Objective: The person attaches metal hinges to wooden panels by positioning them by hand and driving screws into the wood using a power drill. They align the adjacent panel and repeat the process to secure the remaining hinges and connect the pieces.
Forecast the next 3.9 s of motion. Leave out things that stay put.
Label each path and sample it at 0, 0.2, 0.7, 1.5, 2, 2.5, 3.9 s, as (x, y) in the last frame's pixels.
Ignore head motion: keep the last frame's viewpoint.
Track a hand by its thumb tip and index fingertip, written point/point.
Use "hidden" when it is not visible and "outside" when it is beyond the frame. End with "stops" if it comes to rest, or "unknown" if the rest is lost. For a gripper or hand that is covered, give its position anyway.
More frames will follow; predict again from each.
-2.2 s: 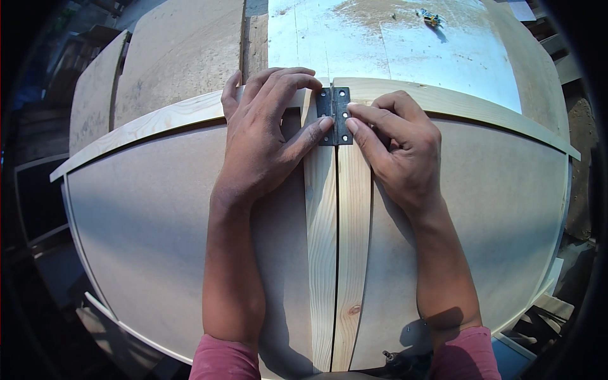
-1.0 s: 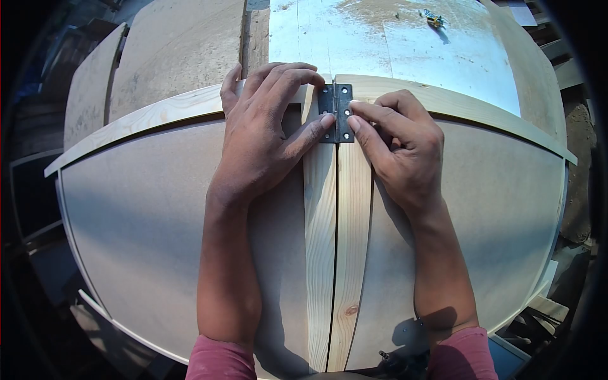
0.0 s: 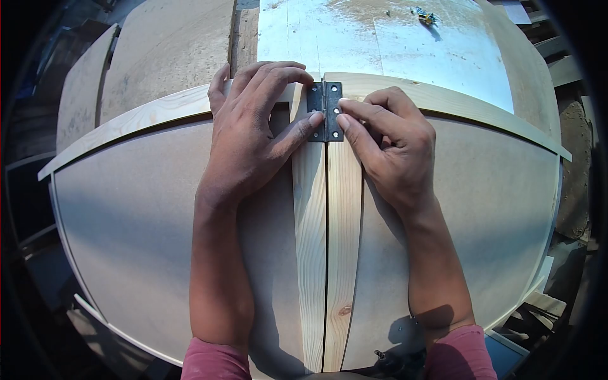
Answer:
dark metal hinge: (325, 112) (325, 112) (325, 112) (325, 112) (325, 107) (333, 129) (334, 128)
small metal screw: hidden hidden hidden hidden hidden (414, 335) (372, 363)
left hand: (319, 121)/(308, 83) (318, 120)/(309, 84) (319, 121)/(308, 83) (316, 119)/(309, 84) (334, 121)/(311, 76) (330, 120)/(301, 68) (330, 122)/(303, 69)
right hand: (349, 120)/(346, 105) (348, 120)/(346, 104) (348, 120)/(346, 104) (348, 121)/(346, 105) (347, 119)/(345, 106) (438, 312)/(441, 300) (388, 367)/(393, 356)

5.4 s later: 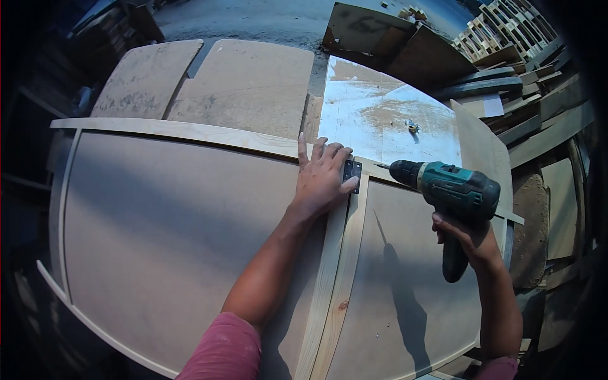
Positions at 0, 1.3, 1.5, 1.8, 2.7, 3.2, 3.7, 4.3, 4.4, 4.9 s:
teal cordless drill: (454, 192) (424, 153) (414, 130) (408, 126) (405, 125) (403, 126) (406, 126) (404, 129) (408, 144) (424, 297)
small metal screw: (378, 164) (359, 165) (359, 164) (359, 164) (361, 165) hidden hidden hidden hidden hidden
right hand: (434, 220)/(438, 211) (416, 185)/(421, 175) (416, 170)/(416, 156) (420, 166)/(417, 153) (423, 168)/(412, 151) (419, 168)/(413, 154) (424, 168)/(409, 150) (418, 167)/(415, 155) (420, 178)/(416, 160) (430, 313)/(439, 285)

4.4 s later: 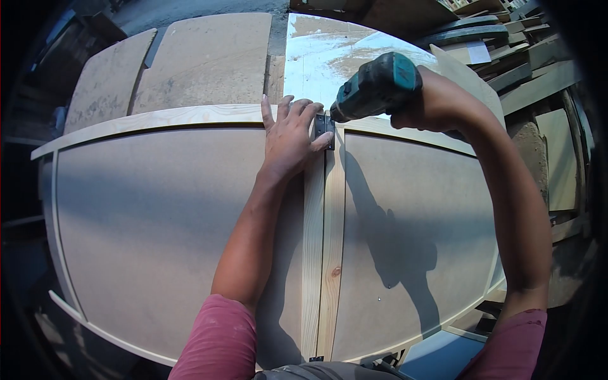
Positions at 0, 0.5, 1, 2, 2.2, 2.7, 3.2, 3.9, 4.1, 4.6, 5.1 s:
teal cordless drill: (380, 88) (424, 254) (424, 257) (424, 257) (424, 257) (424, 257) (424, 257) (422, 195) (414, 191) (412, 187) (405, 138)
small metal screw: (389, 286) (389, 286) (389, 286) (441, 195) (438, 194) (439, 196) (441, 196) (344, 140) (337, 143) stops
right hand: (398, 125)/(391, 105) (432, 271)/(439, 240) (408, 297)/(409, 291) (443, 193)/(443, 188) (441, 191)/(441, 185) (442, 194)/(443, 186) (438, 281)/(444, 247) (401, 218)/(405, 205) (391, 215)/(395, 202) (390, 212)/(395, 199) (405, 172)/(410, 160)

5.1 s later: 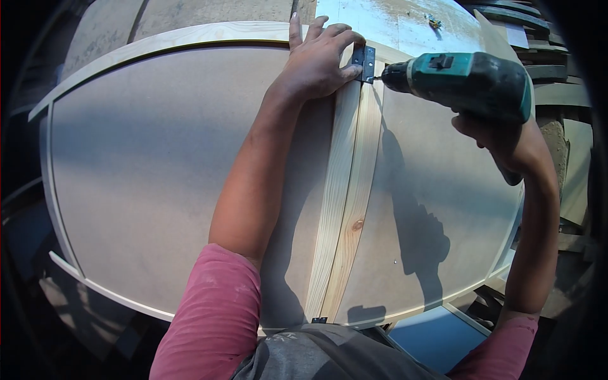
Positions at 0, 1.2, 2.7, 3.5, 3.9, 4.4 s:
teal cordless drill: (461, 84) (446, 47) (449, 68) (444, 215) (448, 150) (456, 119)
right hand: (459, 121)/(464, 110) (467, 92)/(469, 85) (464, 112)/(459, 84) (447, 231)/(459, 202) (423, 171)/(428, 153) (435, 147)/(442, 135)

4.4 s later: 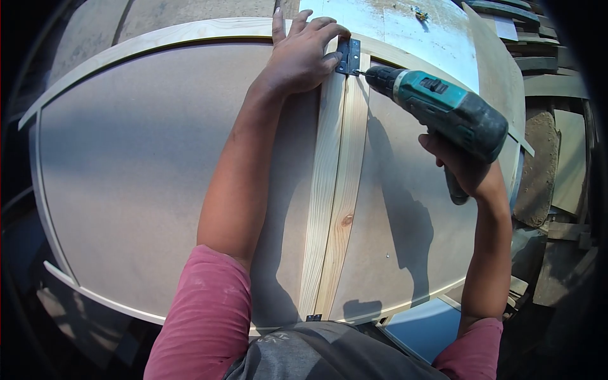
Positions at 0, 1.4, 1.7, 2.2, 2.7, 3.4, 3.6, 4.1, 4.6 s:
teal cordless drill: (445, 109) (420, 195) (420, 196) (420, 196) (420, 196) (420, 196) (420, 196) (420, 196) (477, 135)
small metal screw: (388, 256) (388, 256) (388, 256) (438, 174) (423, 97) (423, 111) (426, 111) (425, 114) (395, 39)
left hand: (335, 54)/(344, 35) (333, 53)/(343, 35) (330, 50)/(340, 31) (334, 55)/(343, 32) (339, 56)/(345, 33) (339, 60)/(342, 26) (344, 61)/(340, 23) (343, 60)/(333, 25) (345, 54)/(333, 23)
right hand: (423, 138)/(430, 127) (434, 215)/(443, 184) (405, 256)/(411, 247) (448, 177)/(445, 171) (429, 101)/(426, 99) (427, 111)/(426, 103) (427, 114)/(427, 103) (438, 221)/(442, 181) (448, 159)/(450, 146)

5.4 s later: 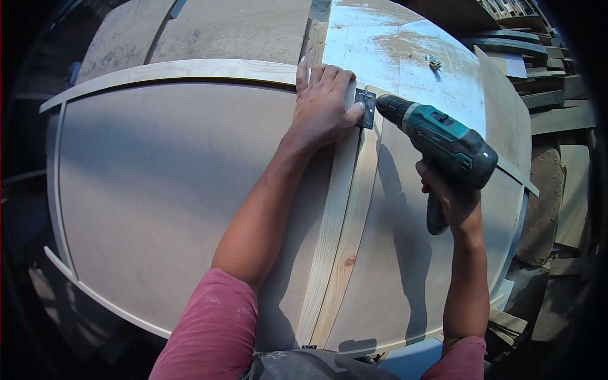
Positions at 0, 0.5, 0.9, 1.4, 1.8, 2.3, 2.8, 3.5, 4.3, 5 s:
teal cordless drill: (447, 144) (448, 103) (398, 41) (395, 44) (422, 47) (418, 50) (414, 52) (404, 206) (403, 233) (403, 233)
small metal screw: (410, 56) (410, 56) (410, 56) (410, 56) (410, 56) (410, 56) (410, 56) (410, 56) (410, 54) (401, 146)
right hand: (421, 165)/(424, 157) (434, 139)/(440, 137) (431, 81)/(427, 68) (435, 79)/(435, 73) (444, 93)/(447, 81) (446, 94)/(449, 85) (440, 92)/(440, 84) (435, 228)/(428, 181) (409, 54)/(415, 57) (403, 145)/(399, 141)

